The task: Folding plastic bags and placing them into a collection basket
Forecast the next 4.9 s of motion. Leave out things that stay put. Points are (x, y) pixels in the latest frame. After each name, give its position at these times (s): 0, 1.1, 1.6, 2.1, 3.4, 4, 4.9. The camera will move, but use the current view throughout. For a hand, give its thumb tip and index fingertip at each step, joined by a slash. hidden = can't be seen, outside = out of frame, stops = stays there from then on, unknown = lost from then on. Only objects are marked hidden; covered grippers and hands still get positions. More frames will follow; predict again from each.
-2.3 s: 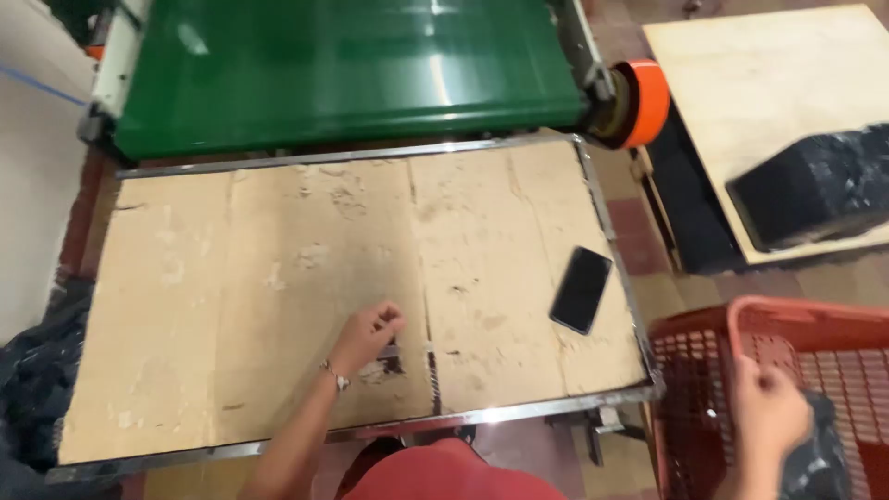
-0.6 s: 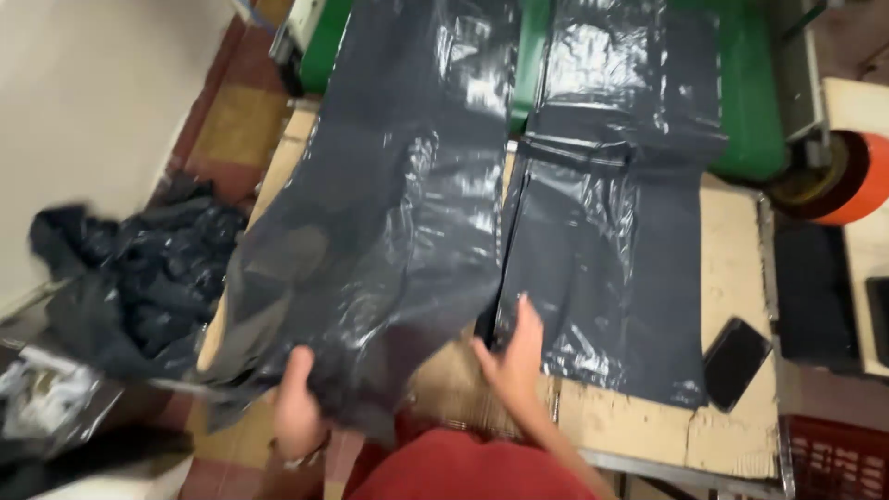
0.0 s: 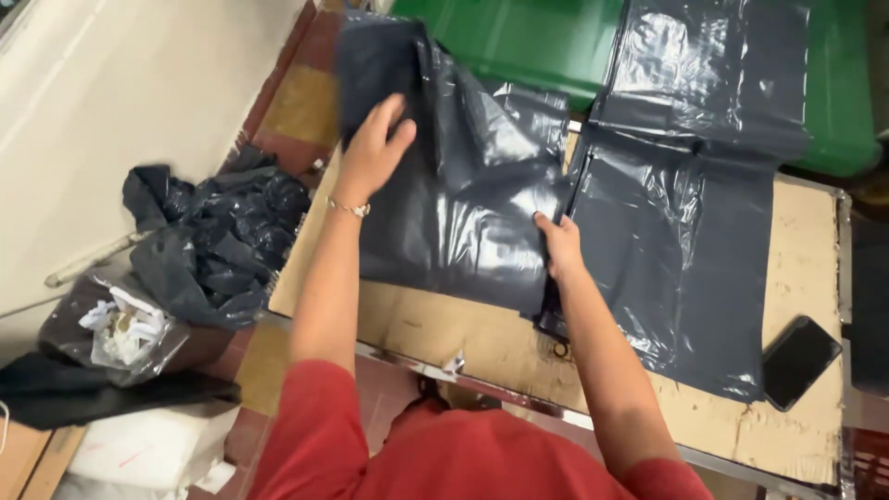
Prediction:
black plastic bag stack: (451, 187) (452, 194) (440, 194) (425, 236) (446, 281) (481, 243) (481, 243)
black plastic bag stack: (683, 181) (683, 181) (683, 181) (683, 181) (683, 181) (656, 273) (682, 251)
left hand: (410, 124)/(398, 97) (481, 255)/(477, 218) (384, 161)/(431, 181) (385, 207)/(359, 186) (380, 264)/(375, 263) (588, 341)/(603, 308) (587, 365)/(590, 301)
right hand: (534, 211)/(539, 214) (535, 165)/(562, 133) (520, 201)/(524, 188) (471, 331)/(493, 284) (467, 319)/(460, 325) (721, 310)/(760, 313) (765, 287)/(766, 277)

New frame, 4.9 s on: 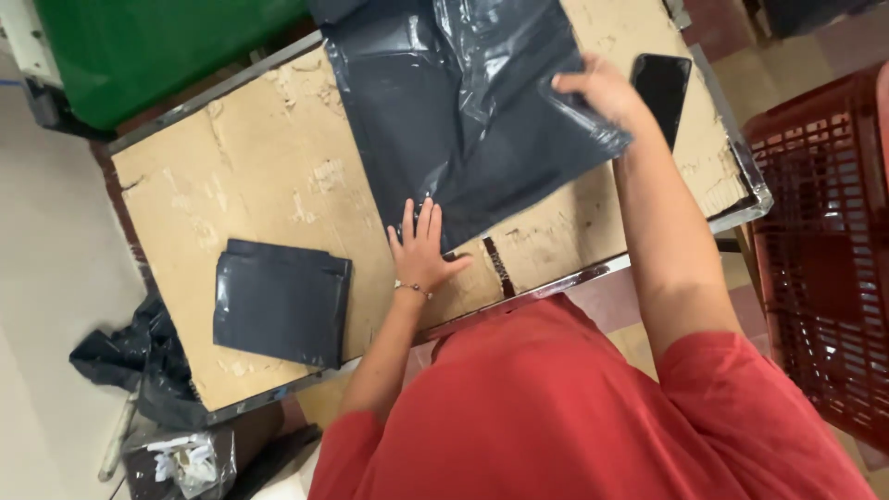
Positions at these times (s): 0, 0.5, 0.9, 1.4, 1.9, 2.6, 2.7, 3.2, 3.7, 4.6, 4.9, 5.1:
black plastic bag stack: (465, 104) (492, 196) (459, 145) (445, 92) (442, 85) (444, 88) (440, 82) (470, 153) (466, 155) (531, 172) (553, 199) (474, 225)
left hand: (474, 261)/(437, 207) (414, 368)/(419, 350) (348, 289)/(333, 299) (371, 188)/(402, 183) (423, 215)/(377, 222) (476, 118)/(465, 98) (442, 106)/(446, 94) (364, 153)/(359, 153) (459, 261)/(449, 224) (494, 140)/(469, 140) (533, 178)/(516, 171) (400, 292)/(360, 274)
right hand: (550, 84)/(550, 70) (674, 208)/(639, 161) (717, 118)/(709, 139) outside outside outside outside (607, 155)/(583, 154) (525, 243)/(489, 188) (589, 219)/(576, 217) (594, 226)/(594, 207) (529, 223)/(535, 224)

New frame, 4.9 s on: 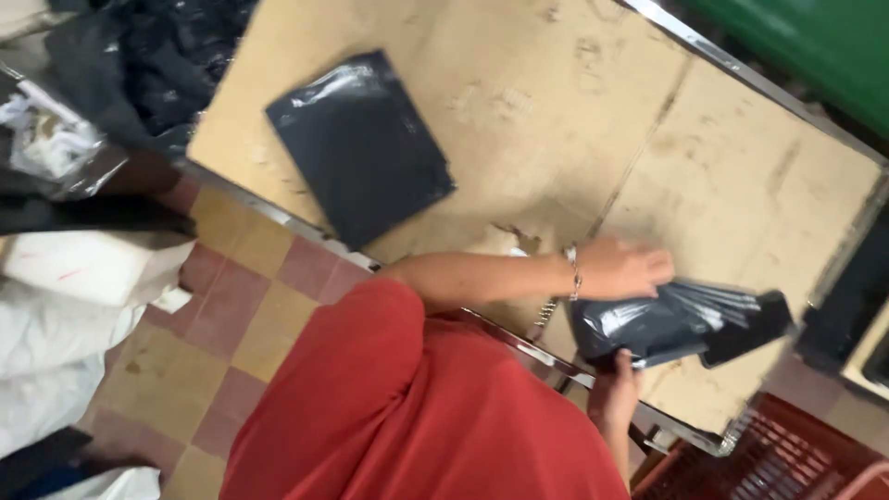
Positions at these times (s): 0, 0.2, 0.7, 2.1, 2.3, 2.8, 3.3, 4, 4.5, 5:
black plastic bag stack: (361, 146) (361, 146) (371, 149) outside outside outside outside (755, 498) hidden hidden
black plastic bag stack: (653, 322) (620, 293) (363, 142) outside outside outside outside outside outside hidden
left hand: (658, 295)/(656, 278) (539, 292)/(529, 247) (343, 83)/(313, 68) (613, 345)/(623, 330) (659, 383)/(667, 372) outside (741, 451)/(737, 434) outside (617, 419)/(617, 413) (419, 302)/(426, 288)
right hand: (624, 350)/(633, 336) (584, 298)/(583, 301) (401, 195)/(409, 190) outside outside outside outside (732, 483)/(785, 485) outside (555, 226)/(582, 210)

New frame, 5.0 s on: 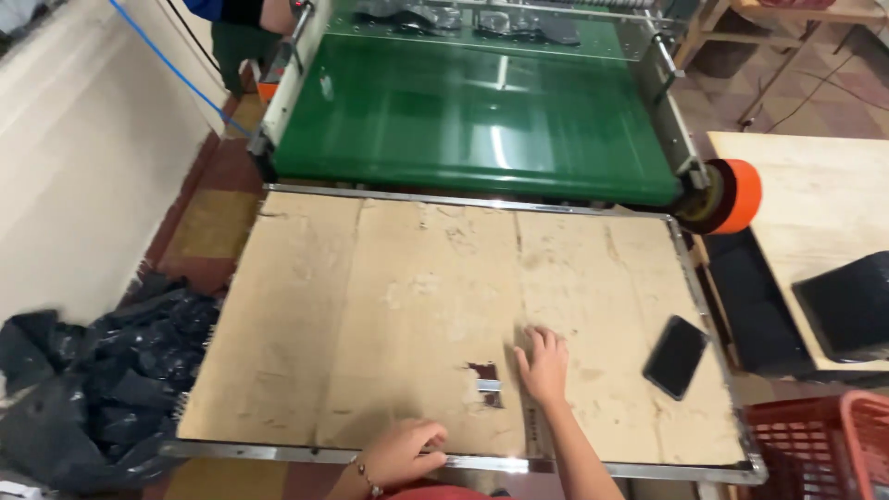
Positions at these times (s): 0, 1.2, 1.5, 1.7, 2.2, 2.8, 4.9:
black plastic bag stack: (410, 17) (410, 17) (410, 17) (410, 17) (408, 93) (338, 227) (273, 287)
black plastic bag stack: (528, 26) (528, 26) (528, 26) (528, 26) (535, 129) (549, 218) (549, 218)
left hand: (442, 456)/(442, 444) (389, 257)/(388, 257) (386, 225)/(387, 232) (371, 202)/(384, 212) (363, 199)/(373, 207) (332, 422)/(322, 425) (191, 377)/(196, 370)
right hand: (516, 348)/(527, 327) (532, 286)/(533, 282) (540, 250)/(540, 252) (546, 231)/(540, 234) (546, 205)/(539, 211) (475, 327)/(444, 343) (508, 370)/(499, 345)

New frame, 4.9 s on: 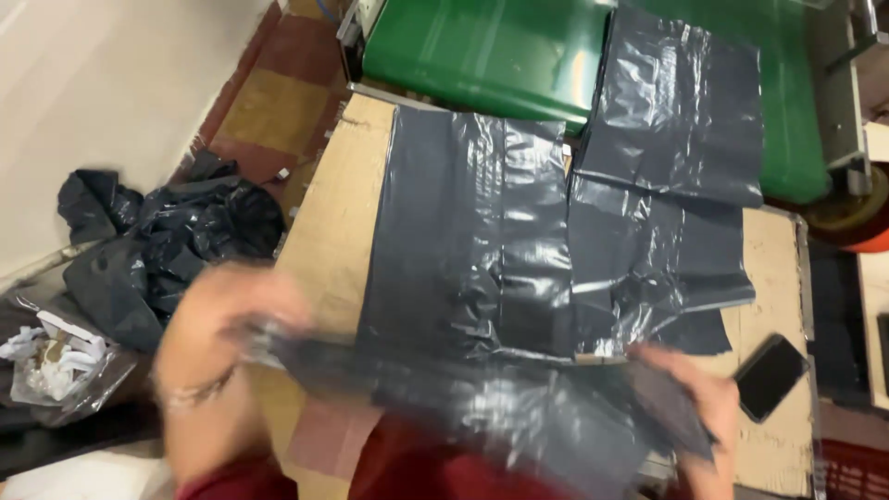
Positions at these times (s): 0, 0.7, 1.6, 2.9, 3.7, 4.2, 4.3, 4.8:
black plastic bag stack: (472, 285) (485, 192) (442, 268) (453, 237) (443, 272) (437, 295) (437, 295) (436, 305)
left hand: (301, 330)/(305, 321) (359, 298)/(354, 294) (331, 330)/(321, 314) (477, 269)/(470, 241) (344, 195)/(395, 216) (341, 333)/(340, 293) (340, 345)/(354, 311) (331, 352)/(340, 349)
right hand: (643, 387)/(631, 353) (554, 178)/(564, 183) (541, 371)/(547, 369) (520, 207)/(551, 194) (528, 276)/(523, 274) (544, 344)/(530, 331) (540, 349)/(528, 334) (525, 378)/(517, 376)

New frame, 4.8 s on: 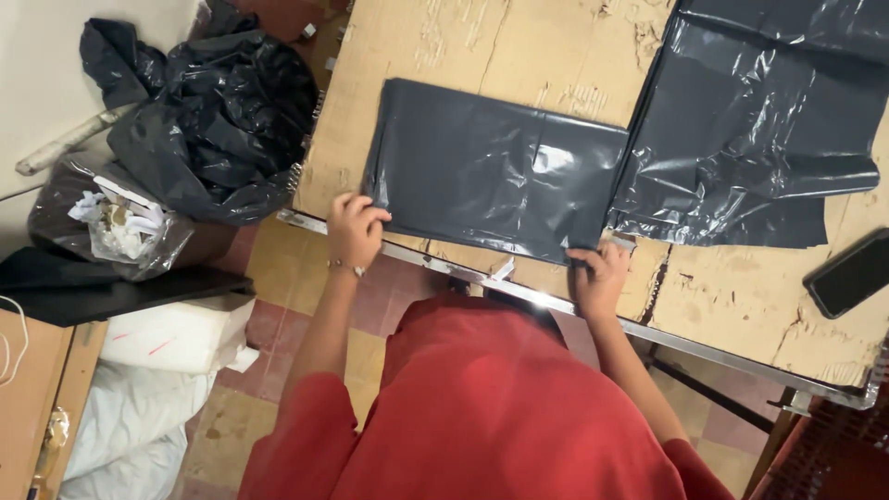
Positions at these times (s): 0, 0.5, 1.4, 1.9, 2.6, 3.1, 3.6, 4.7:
black plastic bag stack: (493, 169) (505, 183) (472, 184) (447, 165) stops
black plastic bag stack: (750, 118) (750, 118) (750, 118) (696, 131) (745, 104) (740, 267) (695, 180) (658, 159)
left hand: (378, 218)/(387, 215) (434, 259)/(426, 259) (431, 136)/(414, 122) (647, 248)/(676, 191) (663, 225)/(670, 177) (654, 382)/(672, 381) outside (727, 195)/(732, 165)
right hand: (579, 256)/(572, 253) (464, 274)/(465, 230) (671, 265)/(664, 252) (877, 152)/outside outside outside outside (851, 81)/(878, 68)

